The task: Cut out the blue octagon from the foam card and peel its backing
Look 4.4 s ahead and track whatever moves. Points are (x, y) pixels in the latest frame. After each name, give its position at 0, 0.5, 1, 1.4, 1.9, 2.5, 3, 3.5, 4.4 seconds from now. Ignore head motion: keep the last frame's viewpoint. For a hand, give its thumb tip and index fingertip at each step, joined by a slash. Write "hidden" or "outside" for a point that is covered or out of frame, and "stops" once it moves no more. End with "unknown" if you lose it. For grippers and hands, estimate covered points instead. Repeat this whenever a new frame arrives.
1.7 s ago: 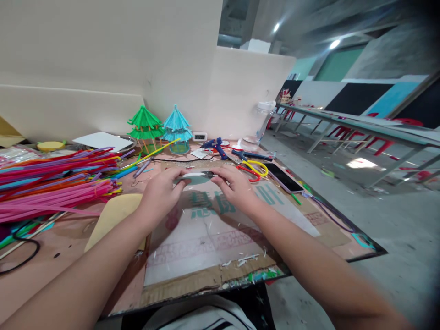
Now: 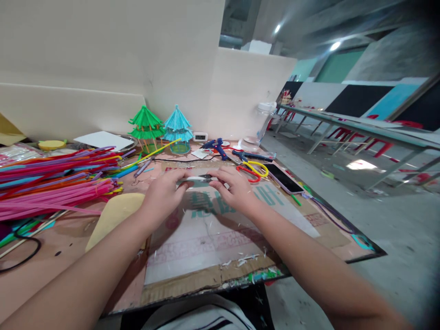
small metal thread snips: (208, 177) (207, 177) (209, 173) (207, 178) (207, 178) (209, 178) (214, 174) (215, 182) (224, 174)
left hand: (189, 182)/(194, 179) (188, 182)/(193, 180) (188, 181)/(193, 178) (188, 183)/(195, 178) (189, 183)/(196, 180) (191, 182)/(197, 179) (191, 180)/(194, 173) (192, 174)/(194, 176) (189, 174)/(189, 170)
right hand: (209, 182)/(205, 175) (209, 181)/(204, 176) (211, 178)/(207, 172) (207, 182)/(203, 176) (207, 182)/(202, 177) (208, 181)/(204, 175) (208, 181)/(207, 172) (214, 185)/(207, 183) (215, 174)/(213, 174)

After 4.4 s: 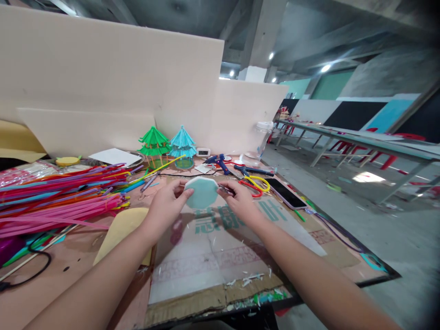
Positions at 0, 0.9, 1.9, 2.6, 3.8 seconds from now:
small metal thread snips: (226, 190) (227, 189) (217, 186) stops
right hand: (218, 190)/(216, 189) (219, 188)/(222, 196) (218, 191)/(213, 182) (216, 191)/(211, 187) (216, 191)/(211, 186)

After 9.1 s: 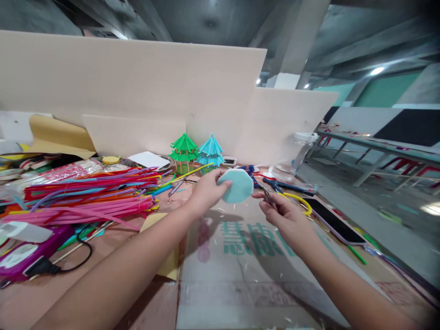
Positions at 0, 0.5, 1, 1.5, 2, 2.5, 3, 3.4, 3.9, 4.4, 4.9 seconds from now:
light blue foam octagon: (236, 186) (224, 192) stops
small metal thread snips: (268, 197) (245, 177) (240, 184) (237, 189) (235, 190) (235, 191) (241, 188) (236, 189) stops
left hand: (231, 182)/(232, 177) (219, 190)/(221, 187) (217, 192)/(220, 190) stops
right hand: (258, 201)/(253, 197) (244, 179)/(239, 176) (242, 187)/(237, 183) (238, 192)/(234, 187) (237, 193)/(234, 189) (237, 194)/(233, 190) (240, 189)/(235, 187) (238, 191)/(235, 188) stops

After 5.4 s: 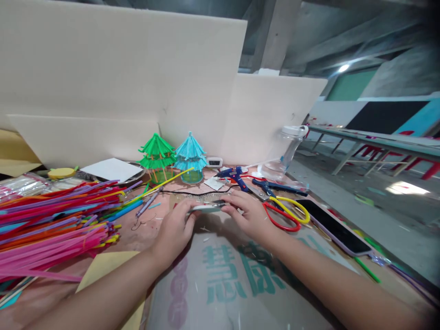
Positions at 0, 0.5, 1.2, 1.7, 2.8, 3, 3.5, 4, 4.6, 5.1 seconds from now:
light blue foam octagon: (206, 208) (206, 208) (208, 208) (207, 210) (213, 243) (211, 243) (213, 249) (213, 244) stops
small metal thread snips: (220, 204) (218, 205) (219, 203) (218, 207) (250, 216) (254, 229) (242, 237) (235, 233) (229, 241) (234, 239)
left hand: (196, 209)/(202, 207) (199, 211)/(205, 208) (199, 212)/(205, 208) (200, 214)/(207, 209) (206, 238)/(203, 225) (206, 245)/(202, 222) (206, 244)/(204, 238) (201, 246)/(205, 241) (203, 252)/(211, 246) (203, 249)/(207, 244)
right hand: (222, 205)/(218, 199) (220, 210)/(216, 203) (221, 208)/(216, 201) (219, 210)/(214, 204) (251, 219)/(240, 210) (239, 235)/(235, 221) (233, 244)/(231, 241) (240, 242)/(231, 228) (232, 251)/(225, 235) (235, 247)/(227, 232)

